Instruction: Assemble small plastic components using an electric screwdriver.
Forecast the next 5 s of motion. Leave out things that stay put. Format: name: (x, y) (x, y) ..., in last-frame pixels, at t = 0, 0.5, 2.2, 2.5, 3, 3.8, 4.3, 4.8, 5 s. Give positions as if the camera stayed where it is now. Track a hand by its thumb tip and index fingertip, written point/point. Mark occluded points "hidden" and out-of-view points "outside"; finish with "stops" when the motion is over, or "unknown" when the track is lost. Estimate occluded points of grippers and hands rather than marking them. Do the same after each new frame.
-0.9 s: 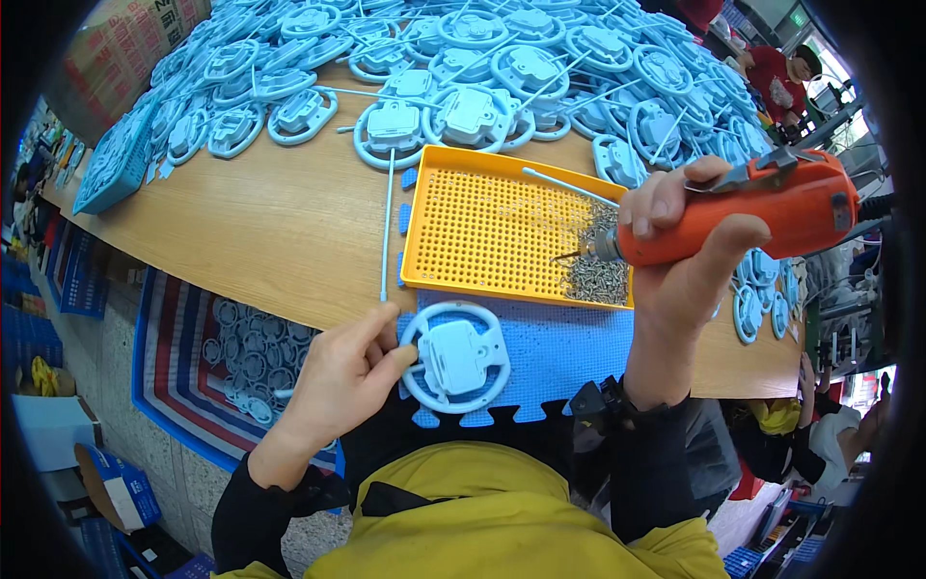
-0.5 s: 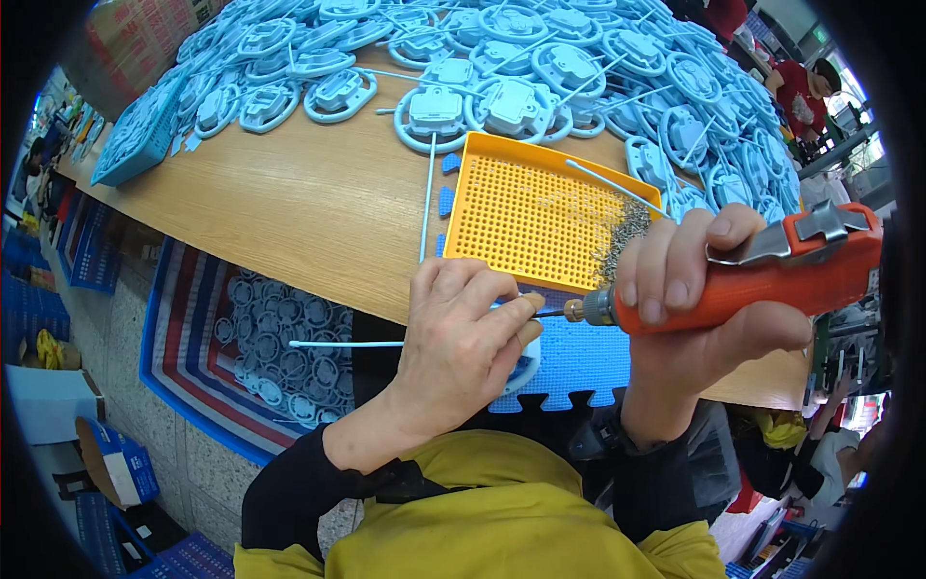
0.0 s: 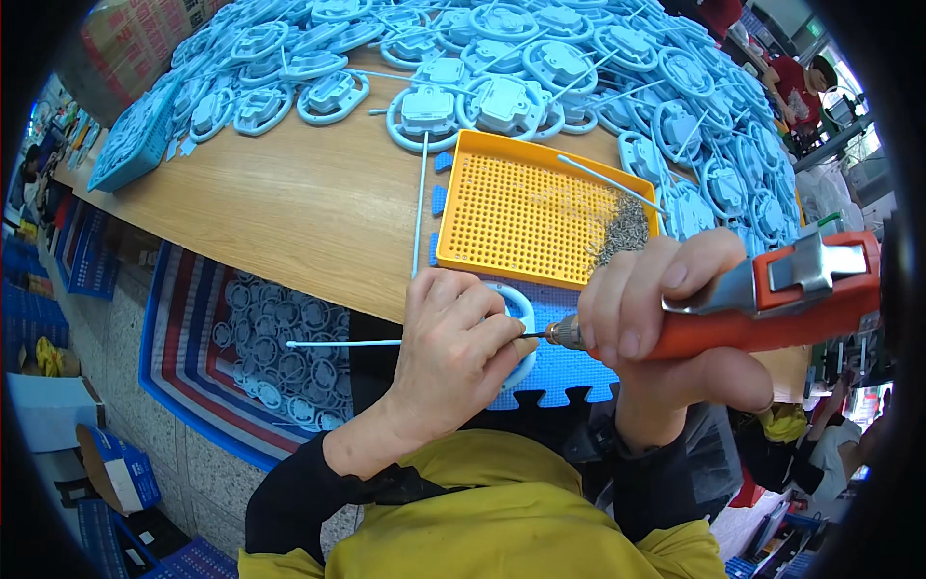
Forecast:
orange electric screwdriver: (738, 304) (707, 303) (702, 163) (714, 166) (723, 250) (684, 305) (744, 260) (708, 162) (696, 154)
light blue plastic steering wheel with rod: (427, 113) (427, 113) (431, 109) (413, 103) (441, 321) (481, 340) (382, 362) hidden hidden
light blue plastic steering wheel with rod: (502, 106) (502, 106) (502, 106) (502, 106) (502, 106) (502, 106) (502, 106) (502, 106) (481, 100)
left hand: (520, 348)/(514, 331) (509, 371)/(512, 278) (435, 138)/(437, 74) (424, 116)/(416, 52) (433, 367)/(475, 252) (490, 376)/(513, 269) (384, 410)/(376, 329) (428, 132)/(472, 73) (453, 125)/(504, 72)
right hand: (784, 412)/(682, 259) (726, 418)/(628, 269) (692, 168)/(660, 143) (732, 187)/(675, 136) (804, 354)/(697, 193) (681, 449)/(599, 285) (787, 356)/(693, 226) (699, 170)/(661, 135) (695, 166)/(647, 134)

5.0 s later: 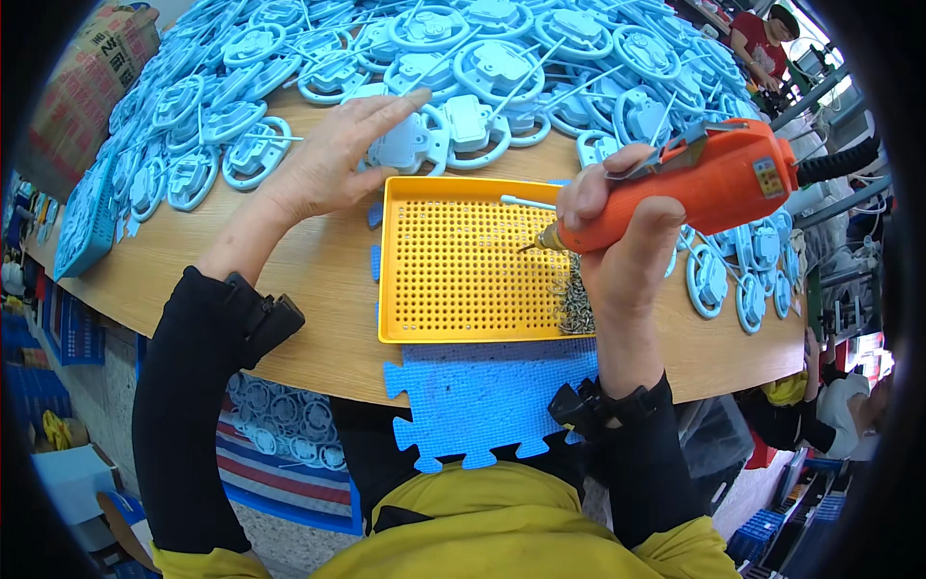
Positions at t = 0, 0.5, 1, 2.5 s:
orange electric screwdriver: (676, 188) (715, 212) (687, 441) (800, 354)
light blue plastic steering wheel with rod: (402, 142) (334, 178) (455, 413) hidden
light blue plastic steering wheel with rod: (651, 265) (651, 265) (651, 265) (670, 223)
left hand: (383, 167)/(428, 97) (312, 209)/(337, 75) (461, 431)/(458, 341) (610, 219)/(617, 206)
right hand: (675, 217)/(608, 159) (732, 250)/(655, 162) (697, 555)/(606, 404) (802, 404)/(764, 313)

